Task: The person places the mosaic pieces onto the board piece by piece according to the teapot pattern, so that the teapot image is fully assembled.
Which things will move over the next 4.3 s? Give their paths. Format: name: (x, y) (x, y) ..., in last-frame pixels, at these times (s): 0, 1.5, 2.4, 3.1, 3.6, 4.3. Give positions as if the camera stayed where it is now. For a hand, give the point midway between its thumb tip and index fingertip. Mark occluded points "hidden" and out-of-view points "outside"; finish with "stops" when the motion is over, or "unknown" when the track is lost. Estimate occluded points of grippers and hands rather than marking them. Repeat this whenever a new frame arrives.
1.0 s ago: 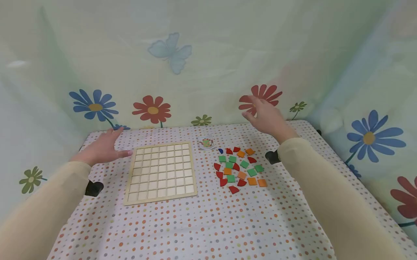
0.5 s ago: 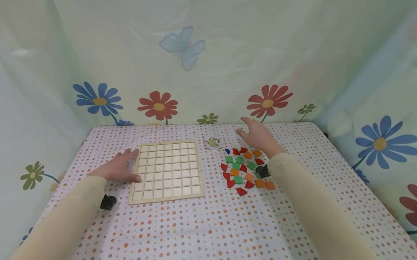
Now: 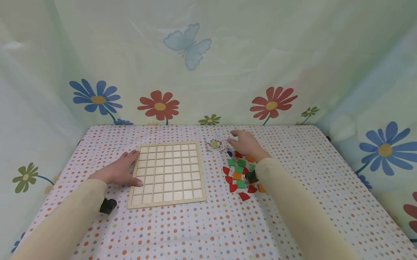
teapot pattern card: (215, 145) (209, 155) stops
blue semicircle tile: (229, 153) (229, 153) (229, 153) (229, 153) (230, 154) (212, 146)
right hand: (238, 136) (225, 153) (237, 146) (240, 154) (240, 154) (222, 148)

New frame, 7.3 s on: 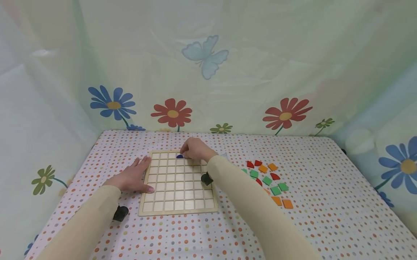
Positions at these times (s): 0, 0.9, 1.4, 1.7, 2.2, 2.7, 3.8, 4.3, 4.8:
red quarter-circle tile: (238, 180) (238, 180) (238, 180) (238, 180) (238, 180) (238, 180) (214, 164) (186, 159) (174, 159)
right hand: (192, 154) (252, 154) (261, 163) (260, 169) (246, 181) (246, 181) (224, 165) (196, 160) (184, 160)

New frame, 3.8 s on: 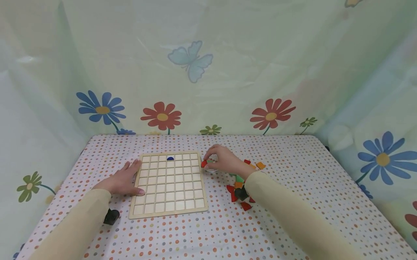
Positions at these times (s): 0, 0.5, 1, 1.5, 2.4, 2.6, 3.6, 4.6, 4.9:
red quarter-circle tile: (204, 164) (177, 160) (165, 161) (161, 163) stops
right hand: (213, 165) (186, 161) (175, 162) (171, 164) (173, 160) (174, 160) (207, 153) (270, 161) (271, 165)

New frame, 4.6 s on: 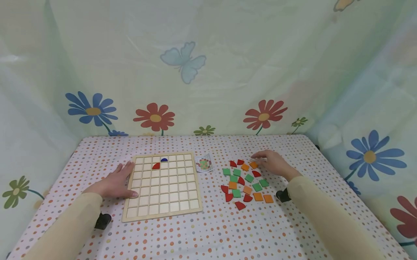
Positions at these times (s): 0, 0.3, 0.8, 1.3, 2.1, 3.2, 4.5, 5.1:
orange square tile: (253, 165) (253, 165) (254, 164) (242, 156) (200, 154) (166, 163) stops
right hand: (263, 160) (264, 164) (265, 164) (253, 157) (211, 155) (177, 164) stops

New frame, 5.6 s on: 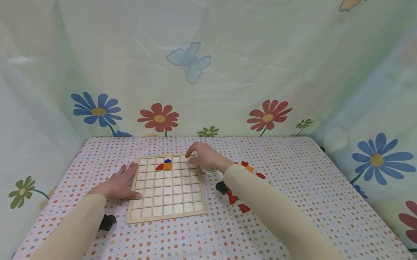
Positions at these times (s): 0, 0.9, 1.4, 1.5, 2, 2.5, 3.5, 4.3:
red quarter-circle tile: (237, 166) (237, 166) (237, 165) (236, 165) (236, 163) (214, 155) (182, 163) (177, 165)
right hand: (197, 160) (249, 162) (245, 166) (245, 166) (244, 164) (223, 158) (191, 165) (185, 168)

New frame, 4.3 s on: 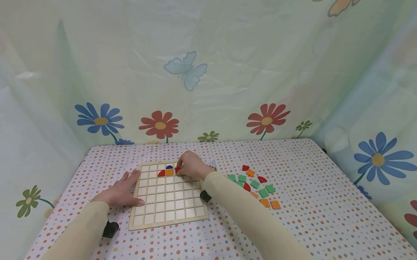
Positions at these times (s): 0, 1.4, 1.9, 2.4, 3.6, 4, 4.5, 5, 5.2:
green square tile: (232, 177) (232, 177) (232, 177) (232, 177) (230, 177) (230, 177) (228, 172) (208, 169) (198, 171)
right hand: (186, 172) (187, 171) (203, 166) (244, 167) (240, 177) (241, 177) (239, 172) (219, 171) (209, 172)

